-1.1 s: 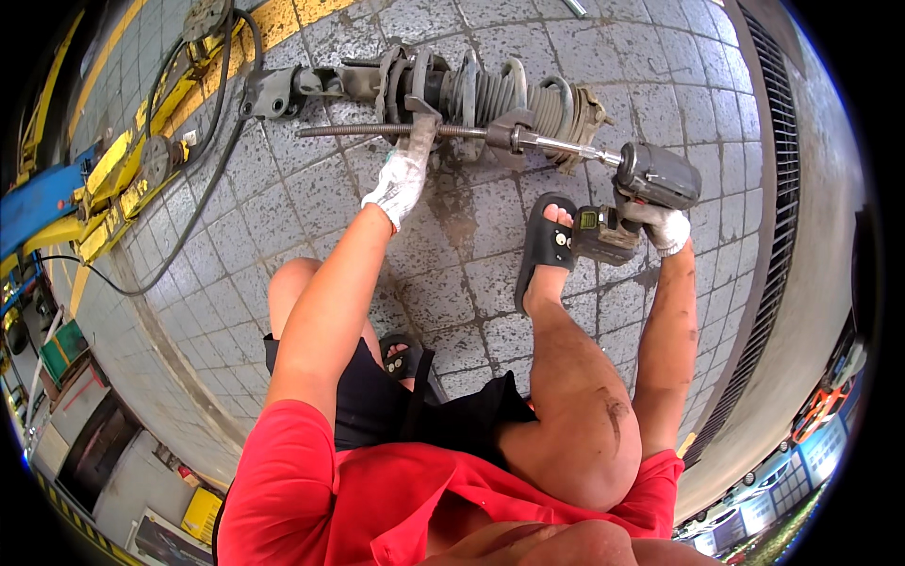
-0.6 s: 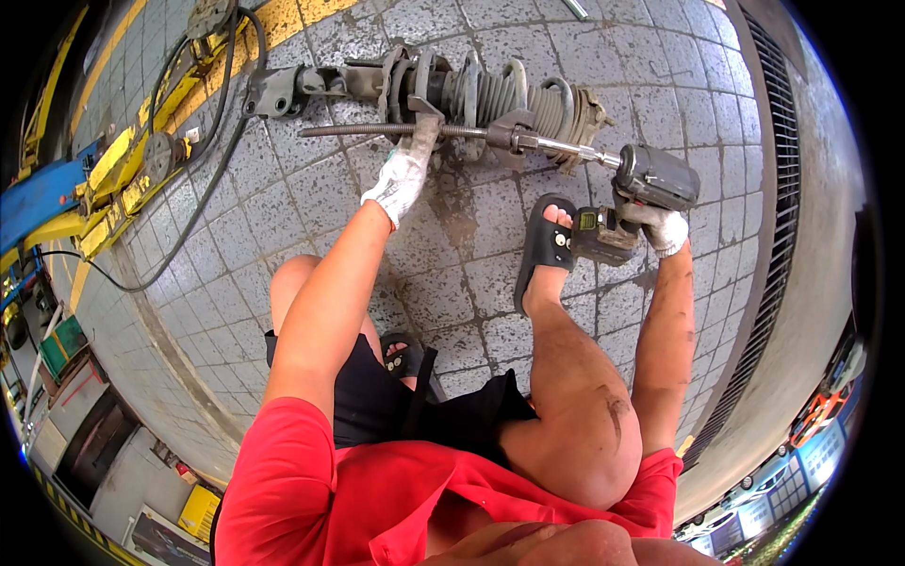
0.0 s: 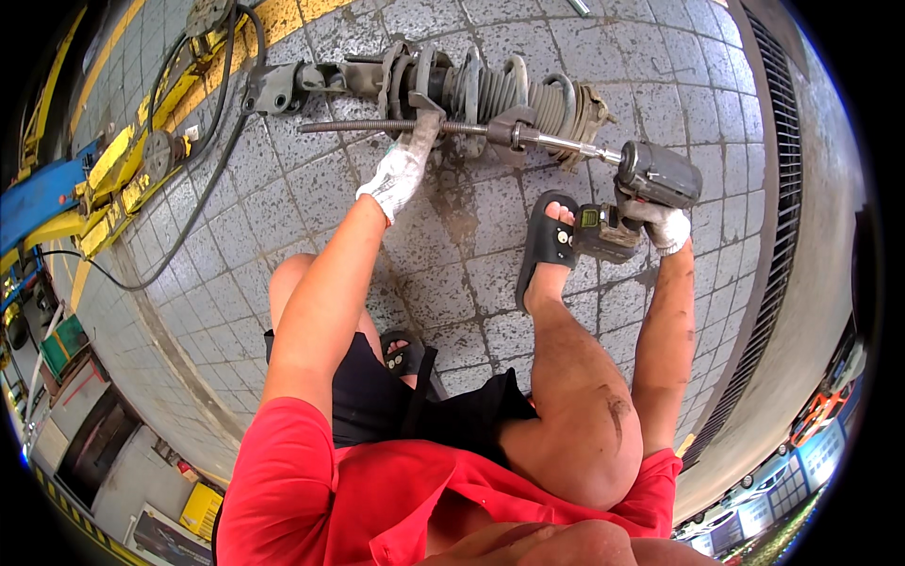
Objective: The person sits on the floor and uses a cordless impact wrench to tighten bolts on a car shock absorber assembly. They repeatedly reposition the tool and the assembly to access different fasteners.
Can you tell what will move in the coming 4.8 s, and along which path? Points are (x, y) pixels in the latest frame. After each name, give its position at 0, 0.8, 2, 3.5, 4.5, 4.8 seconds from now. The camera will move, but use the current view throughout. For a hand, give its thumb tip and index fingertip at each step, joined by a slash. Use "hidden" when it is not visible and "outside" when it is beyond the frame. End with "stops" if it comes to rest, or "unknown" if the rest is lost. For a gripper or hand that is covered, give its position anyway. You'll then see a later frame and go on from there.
left hand: (431, 116)/(431, 118) (430, 116)/(427, 123) (433, 117)/(423, 126) (439, 118)/(408, 134) (442, 121)/(418, 132) (439, 122)/(416, 135)

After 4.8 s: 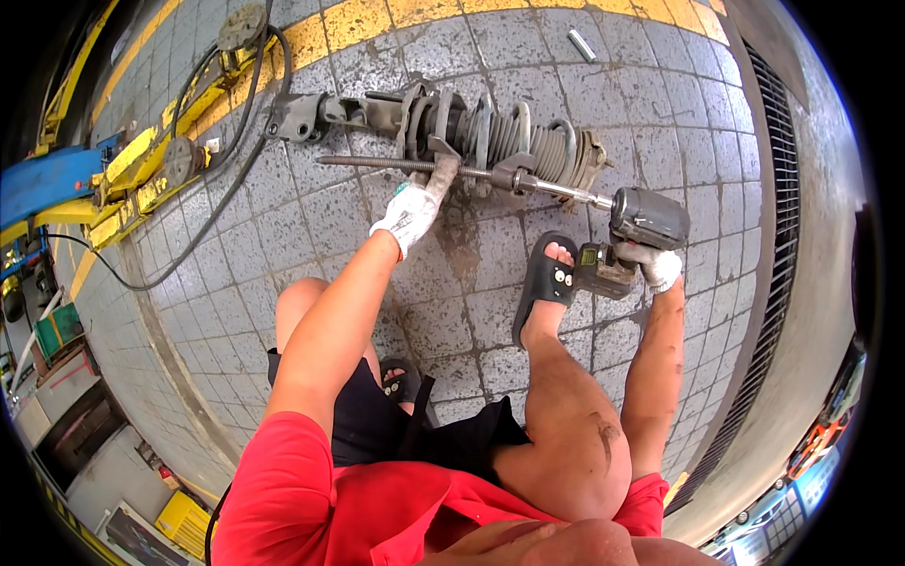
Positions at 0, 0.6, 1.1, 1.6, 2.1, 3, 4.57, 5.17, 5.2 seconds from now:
cordless impact wrench: (638, 235) (638, 234) (639, 232) (639, 233) (638, 232) (640, 232) (637, 303) (648, 293) (648, 293)
shock absorber strut with coil spring: (452, 129) (452, 129) (452, 129) (452, 129) (452, 129) (452, 129) (452, 129) (470, 168) (467, 169)
threaded spring compressor with hooks: (457, 170) (457, 171) (457, 170) (458, 172) (456, 172) (458, 172) (534, 217) stops
left hand: (451, 161)/(428, 171) (452, 163)/(418, 175) (455, 164)/(423, 176) (457, 163)/(426, 176) (454, 164)/(432, 175) (455, 164)/(429, 178) (493, 187)/(466, 178) (487, 178)/(468, 152) (485, 182)/(467, 156)
right hand: (620, 247)/(620, 229) (622, 246)/(622, 228) (622, 246)/(623, 229) (624, 245)/(623, 226) (621, 245)/(623, 227) (621, 245)/(623, 228) (631, 291)/(631, 285) (560, 245)/(568, 247) (557, 250)/(563, 250)

